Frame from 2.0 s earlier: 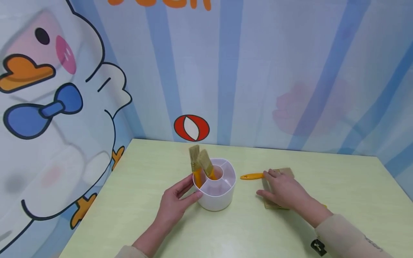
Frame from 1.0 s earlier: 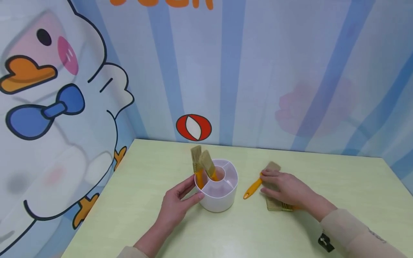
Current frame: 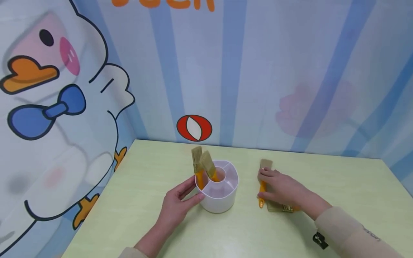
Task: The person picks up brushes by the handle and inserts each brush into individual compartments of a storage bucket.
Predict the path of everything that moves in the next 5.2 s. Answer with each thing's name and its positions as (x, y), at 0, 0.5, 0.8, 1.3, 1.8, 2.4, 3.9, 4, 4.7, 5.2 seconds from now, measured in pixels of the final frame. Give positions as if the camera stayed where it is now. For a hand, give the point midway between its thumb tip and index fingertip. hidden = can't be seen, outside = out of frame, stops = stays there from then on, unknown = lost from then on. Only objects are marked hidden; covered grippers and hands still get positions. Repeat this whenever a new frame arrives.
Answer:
orange-handled paintbrush: (263, 183) (265, 179) (263, 178) (262, 175) (263, 174) (263, 173) (255, 169) (253, 169) (251, 164) (248, 147)
right hand: (252, 181) (254, 178) (254, 175) (255, 173) (259, 170) (258, 174) (251, 166) (250, 166) (249, 163) (243, 146)

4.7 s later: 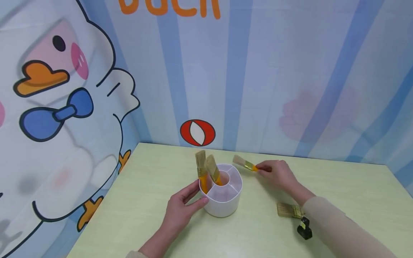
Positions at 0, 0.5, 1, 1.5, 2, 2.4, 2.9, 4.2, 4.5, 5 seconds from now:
orange-handled paintbrush: (254, 168) (251, 151) (240, 148) (230, 160) (231, 164) (230, 167) stops
left hand: (204, 183) (204, 183) (205, 183) (205, 183) (207, 183) (207, 184) (207, 184) (207, 192) (205, 192) (204, 187)
right hand: (252, 167) (247, 150) (237, 148) (229, 160) (231, 164) (230, 167) (231, 168) (253, 171) (260, 173) (284, 186)

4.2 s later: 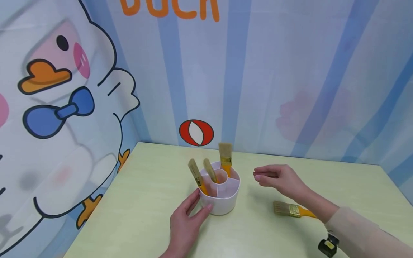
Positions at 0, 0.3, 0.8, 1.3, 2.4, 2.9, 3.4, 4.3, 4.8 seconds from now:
orange-handled paintbrush: (303, 211) (303, 211) (303, 211) (303, 211) (304, 211) (302, 210) (292, 200) (245, 170) (232, 166)
right hand: (251, 171) (257, 173) (281, 185) (300, 197) (294, 205) (293, 205) (284, 196) (241, 168) (230, 163)

